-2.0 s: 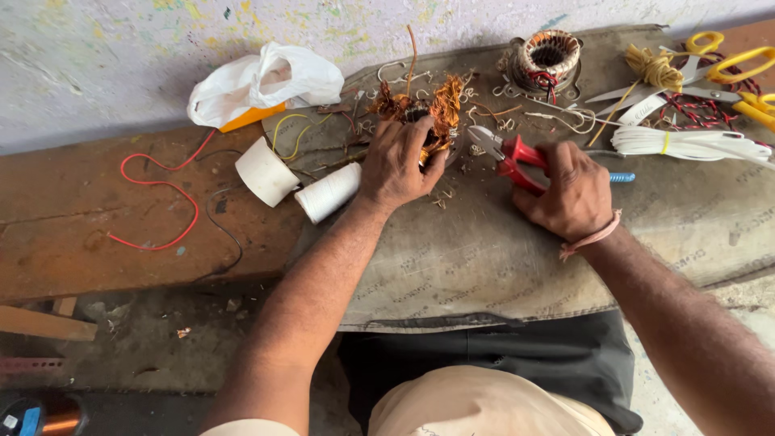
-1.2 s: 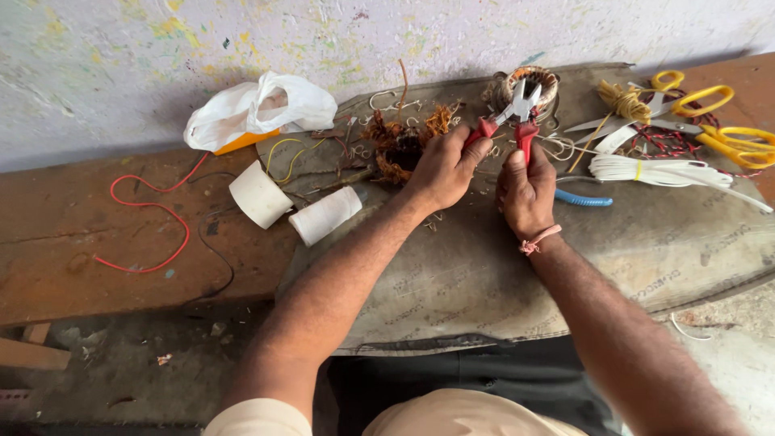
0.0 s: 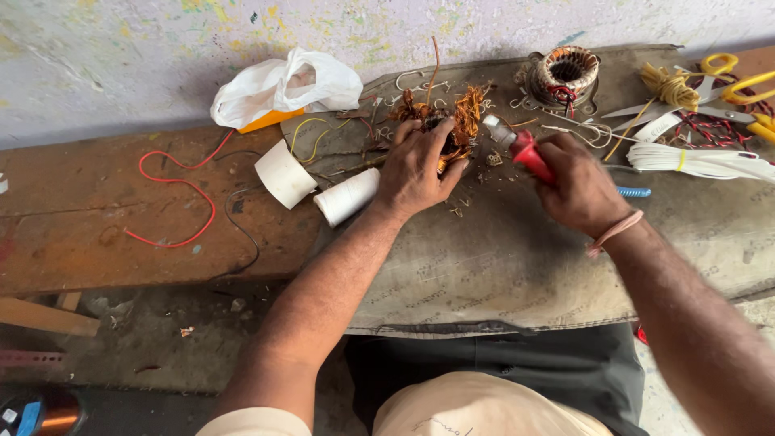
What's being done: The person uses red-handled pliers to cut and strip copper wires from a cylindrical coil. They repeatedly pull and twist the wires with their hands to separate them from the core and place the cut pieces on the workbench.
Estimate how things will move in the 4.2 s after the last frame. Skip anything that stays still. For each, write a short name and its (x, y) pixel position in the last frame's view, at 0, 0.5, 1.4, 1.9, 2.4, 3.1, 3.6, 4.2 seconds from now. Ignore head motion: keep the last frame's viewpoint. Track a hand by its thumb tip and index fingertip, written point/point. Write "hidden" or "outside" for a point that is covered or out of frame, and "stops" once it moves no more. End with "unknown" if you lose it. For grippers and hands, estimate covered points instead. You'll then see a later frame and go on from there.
red-handled cutting pliers: (526, 150) (511, 159) (513, 158) (513, 158) (511, 150) (513, 158) stops
right hand: (541, 180)/(532, 159) (535, 181)/(533, 159) (538, 177)/(536, 160) (536, 175)/(535, 158) (524, 163)/(533, 135) (528, 173)/(538, 142) (545, 159)/(540, 132) (531, 179)/(536, 147)

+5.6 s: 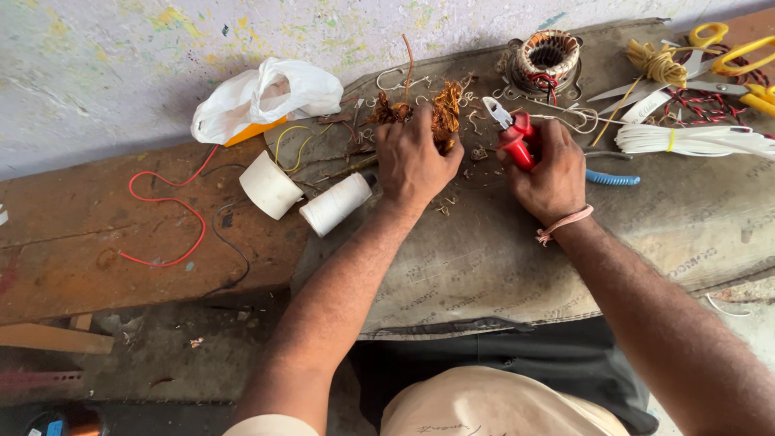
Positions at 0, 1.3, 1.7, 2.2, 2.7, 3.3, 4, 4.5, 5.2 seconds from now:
red-handled cutting pliers: (516, 134) (501, 152) (500, 134) (499, 143) (497, 148) (496, 147) (495, 155) (497, 156) (500, 150)
left hand: (454, 137)/(427, 104) (427, 147)/(430, 120) (424, 146)/(428, 118) (426, 147)/(430, 119) (424, 146)/(428, 121) stops
right hand: (502, 151)/(530, 134) (523, 171)/(523, 145) (524, 147)/(511, 125) (517, 149)/(524, 124) (511, 167)/(514, 128) (518, 171)/(517, 145) (519, 169)/(519, 142) (513, 175)/(517, 137) (524, 172)/(523, 135)

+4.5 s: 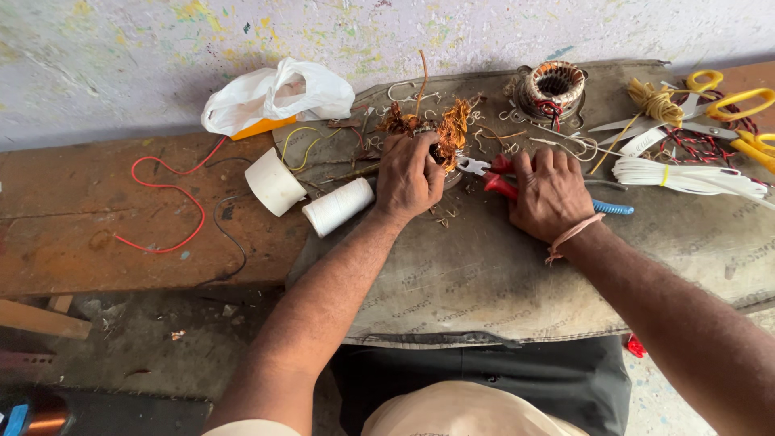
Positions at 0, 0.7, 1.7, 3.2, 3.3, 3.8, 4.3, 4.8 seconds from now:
red-handled cutting pliers: (500, 174) (503, 170) (505, 173) (509, 169) (508, 170) (512, 170) (512, 171) (513, 160)
left hand: (430, 159)/(435, 136) (431, 159)/(436, 137) (439, 155)/(438, 139) (456, 168)/(443, 136) (456, 168)/(445, 136) (457, 169)/(445, 138) (460, 170)/(446, 137) (474, 168)/(444, 133)
right hand: (514, 194)/(521, 158) (524, 192)/(526, 158) (515, 193)/(520, 161) (522, 195)/(521, 173) (521, 193)/(531, 163) (533, 191)/(538, 157) (526, 186)/(536, 160) (514, 180)/(529, 157)

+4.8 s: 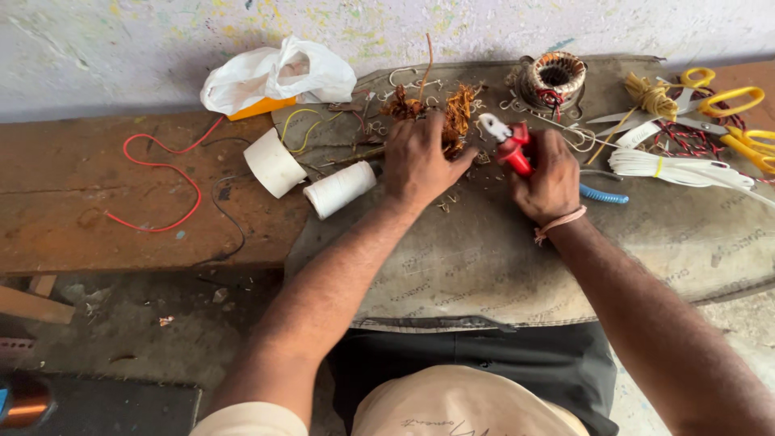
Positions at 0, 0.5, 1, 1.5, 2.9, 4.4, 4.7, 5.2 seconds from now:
left hand: (472, 151)/(443, 114) (434, 134)/(438, 117) (438, 136)/(445, 120) (439, 133)/(446, 118) (439, 133)/(446, 106) (435, 136)/(444, 101) stops
right hand: (512, 164)/(528, 141) (501, 163)/(532, 132) (523, 174)/(528, 150) (529, 173)/(534, 153) (530, 194)/(508, 146) (514, 160)/(513, 128) (525, 137)/(530, 106) (522, 175)/(525, 138)

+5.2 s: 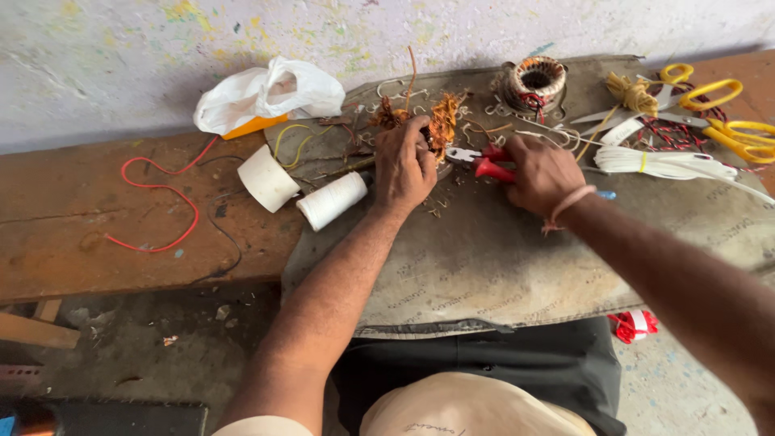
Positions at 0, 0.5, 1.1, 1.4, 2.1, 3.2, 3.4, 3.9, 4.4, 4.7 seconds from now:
red-handled cutting pliers: (490, 161) (506, 154) (503, 157) (504, 157) (504, 155) (503, 159) (503, 160) (505, 161) (522, 166) (522, 166)
left hand: (419, 147)/(424, 119) (455, 153)/(424, 110) (426, 148)/(424, 121) (435, 157)/(426, 117) (438, 166)/(424, 153) (437, 160)/(443, 148) (440, 164)/(443, 135) (437, 159)/(448, 154) (435, 166)/(430, 153) (434, 164)/(429, 156)
right hand: (509, 186)/(509, 150) (502, 173)/(527, 150) (509, 174)/(526, 152) (512, 177)/(527, 150) (500, 180)/(532, 144) (503, 180)/(528, 157) (503, 181)/(529, 158) (490, 178)/(509, 141) (445, 159)/(459, 152) (459, 140)/(466, 139)

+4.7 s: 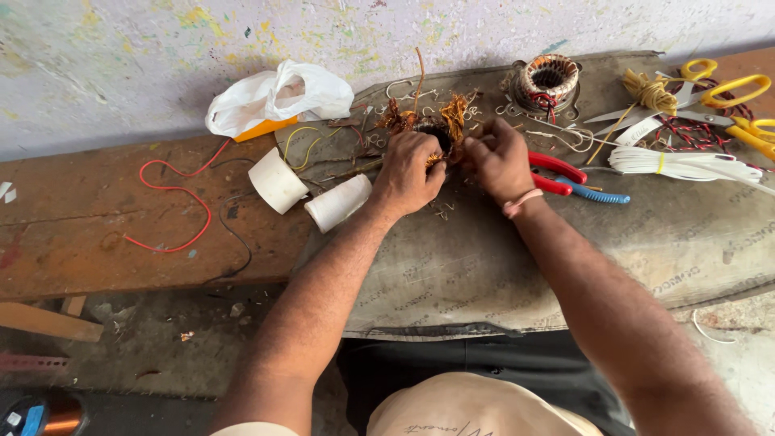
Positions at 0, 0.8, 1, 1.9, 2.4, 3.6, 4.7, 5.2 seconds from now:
left hand: (441, 163)/(435, 156) (439, 165)/(434, 155) (439, 165)/(435, 153) (430, 172)/(440, 142) (440, 165)/(443, 131) (434, 138)/(417, 156) (429, 133)/(413, 159) (430, 165)/(413, 134)
right hand: (467, 138)/(474, 137) (462, 172)/(462, 137) (457, 165)/(470, 156) (448, 180)/(459, 142) (448, 181)/(459, 144) (446, 181)/(459, 145) (440, 189)/(447, 149) (438, 187)/(449, 147)

